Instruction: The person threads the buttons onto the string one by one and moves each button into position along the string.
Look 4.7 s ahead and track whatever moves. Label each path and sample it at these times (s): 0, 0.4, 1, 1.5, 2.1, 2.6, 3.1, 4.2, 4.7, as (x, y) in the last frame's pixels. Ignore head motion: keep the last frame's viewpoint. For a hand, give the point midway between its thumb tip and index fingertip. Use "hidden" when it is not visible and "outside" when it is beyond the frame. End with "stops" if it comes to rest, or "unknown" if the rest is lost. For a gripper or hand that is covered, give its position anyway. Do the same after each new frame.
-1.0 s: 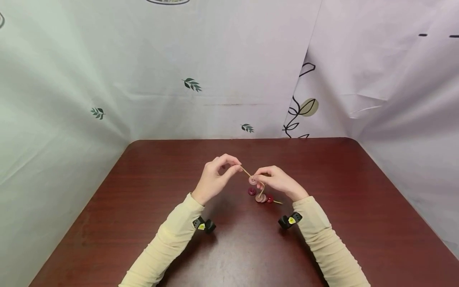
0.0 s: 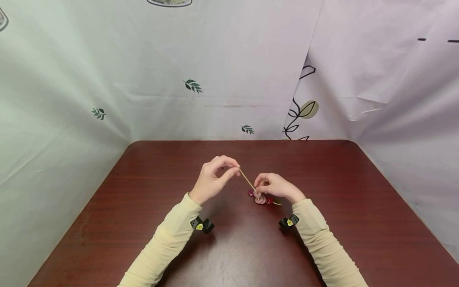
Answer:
yellow string: (252, 185) (251, 187) (248, 192) (257, 190) (260, 191) (260, 191) (262, 191) stops
pink button: (257, 193) (258, 197) (253, 202) stops
left hand: (235, 171) (235, 171) (239, 175) (243, 178) (245, 178) (254, 196) (250, 206) (239, 205) (238, 207)
right hand: (254, 191) (256, 195) (246, 182) (245, 178) (250, 178) (252, 178) (251, 179) stops

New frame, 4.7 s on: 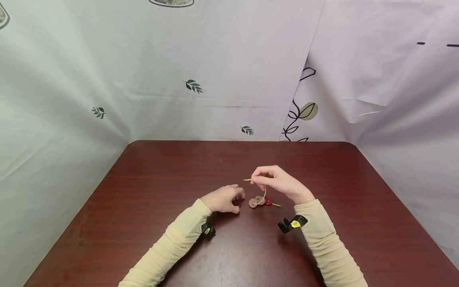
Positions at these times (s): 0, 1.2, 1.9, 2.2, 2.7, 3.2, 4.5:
dark red button: hidden (235, 200) (240, 185) (243, 179) (244, 179) (245, 180) (248, 180)
left hand: (237, 208) (234, 205) (238, 189) (241, 183) (242, 183) (243, 183) (245, 185)

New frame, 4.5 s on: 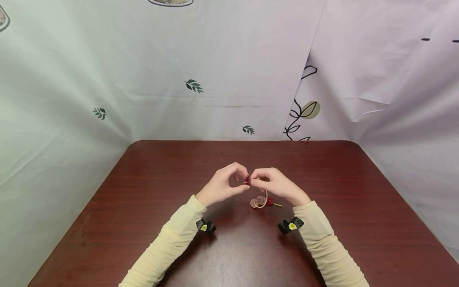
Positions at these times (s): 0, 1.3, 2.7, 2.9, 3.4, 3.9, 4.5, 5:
yellow string: (267, 196) (265, 193) (248, 194) (248, 199) (240, 203) (242, 202) (241, 204) (249, 202)
dark red button: (248, 180) (249, 178) (251, 199) (253, 200) (245, 204) (245, 204) (247, 204) (256, 203)
pink button: (254, 203) (254, 203) (254, 203) (254, 203) (253, 203) (253, 203) (256, 203) (261, 197)
bright red button: (270, 202) (270, 202) (270, 202) (270, 202) (270, 202) (271, 201) (266, 193) (266, 185)
left hand: (245, 185) (242, 179) (236, 177) (238, 183) (233, 195) (228, 198) (222, 198) (223, 199)
right hand: (248, 186) (251, 182) (253, 201) (253, 202) (262, 200) (277, 208) (269, 190) (267, 178)

